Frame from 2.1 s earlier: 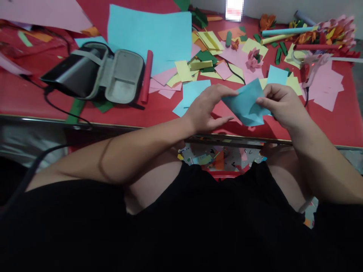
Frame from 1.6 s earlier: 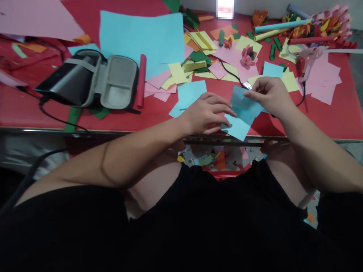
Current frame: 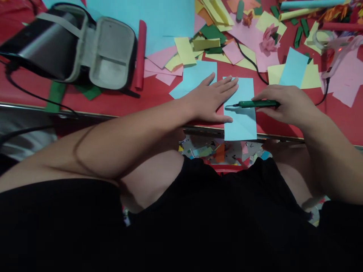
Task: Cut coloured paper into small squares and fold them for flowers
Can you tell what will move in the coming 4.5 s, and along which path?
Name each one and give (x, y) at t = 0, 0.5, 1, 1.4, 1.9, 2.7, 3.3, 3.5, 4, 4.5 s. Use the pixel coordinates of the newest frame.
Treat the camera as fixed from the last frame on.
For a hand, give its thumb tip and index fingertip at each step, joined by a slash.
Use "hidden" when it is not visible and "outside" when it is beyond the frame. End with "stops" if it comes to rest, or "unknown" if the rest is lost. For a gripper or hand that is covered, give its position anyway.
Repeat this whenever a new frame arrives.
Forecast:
light blue paper piece: (240, 110) (240, 111) (241, 110) (241, 110) (243, 111) (244, 110) (246, 83) (243, 91) (240, 104) (250, 116)
stack of light blue paper squares: (194, 78) (194, 78) (194, 78) (194, 78) (194, 78) (194, 78) (204, 84) (204, 95) (199, 113) (185, 62)
green utility knife: (255, 104) (253, 104) (262, 104) (285, 107) (294, 94) (300, 94) stops
left hand: (231, 121)/(242, 88) (230, 121)/(241, 86) (229, 121)/(241, 86) (230, 122)/(241, 86) (229, 120)/(240, 85) (232, 122)/(241, 85) (201, 118)/(207, 88) (197, 121)/(209, 98) (183, 122)/(199, 121) (185, 63)/(182, 62)
right hand: (259, 110)/(251, 104) (256, 109)/(247, 104) (266, 109)/(260, 106) (283, 112)/(282, 109) (292, 100)/(295, 89) (242, 133)/(237, 135) (251, 93)/(241, 90) (244, 106)/(235, 97) (238, 131)/(234, 103) (259, 116)/(251, 115)

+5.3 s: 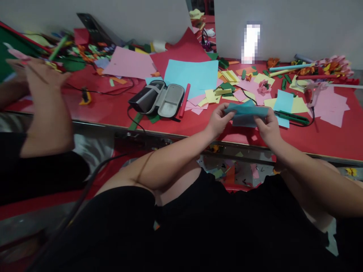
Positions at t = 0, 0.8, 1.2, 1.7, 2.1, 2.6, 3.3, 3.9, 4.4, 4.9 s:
light blue paper piece: hidden hidden (246, 108) (246, 108) (241, 126) (260, 119) hidden hidden hidden hidden
stack of light blue paper squares: (246, 113) (247, 116) (249, 116) (231, 117) (216, 109) (243, 117) (251, 114) (255, 117) (259, 114) (255, 119)
left hand: (237, 110)/(232, 111) (245, 122)/(242, 112) (243, 124)/(244, 120) (232, 111)/(229, 109) (217, 104)/(213, 102) (240, 107)/(236, 108) unknown
right hand: (255, 117)/(252, 110) (247, 120)/(264, 97) (249, 120)/(252, 104) (247, 112)/(245, 108) (240, 143)/(238, 126) (265, 118)/(256, 109) (253, 118)/(253, 108) (254, 120)/(259, 117) (258, 117)/(260, 112) (255, 120)/(259, 114)

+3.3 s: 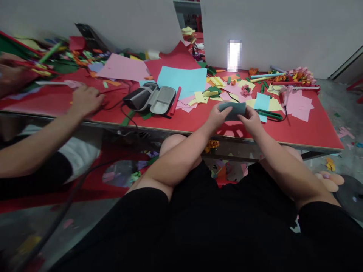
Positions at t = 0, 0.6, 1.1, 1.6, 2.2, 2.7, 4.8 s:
stack of light blue paper squares: (233, 110) (236, 113) (239, 111) (236, 115) (238, 115) (242, 113) (230, 112)
right hand: (235, 115)/(236, 106) (236, 116)/(241, 114) (240, 114)/(242, 111) (237, 116)/(241, 112) (238, 115)/(240, 110) (243, 113)/(243, 108) (244, 111)/(247, 109)

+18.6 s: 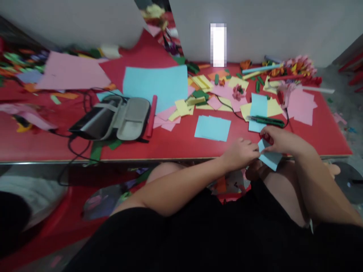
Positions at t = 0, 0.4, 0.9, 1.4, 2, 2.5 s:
light blue paper piece: (270, 155) (243, 139) (245, 125) (248, 127) (246, 130) (243, 128)
left hand: (257, 157)/(256, 156) (235, 128)/(243, 131) (243, 123)/(238, 116) (245, 131)/(242, 121) (244, 153)/(248, 114) (238, 141)/(248, 123)
right hand: (262, 150)/(261, 137) (250, 134)/(249, 124) (244, 125)/(252, 118) (243, 127)/(248, 121) (241, 125)/(244, 122) (239, 125)/(242, 123)

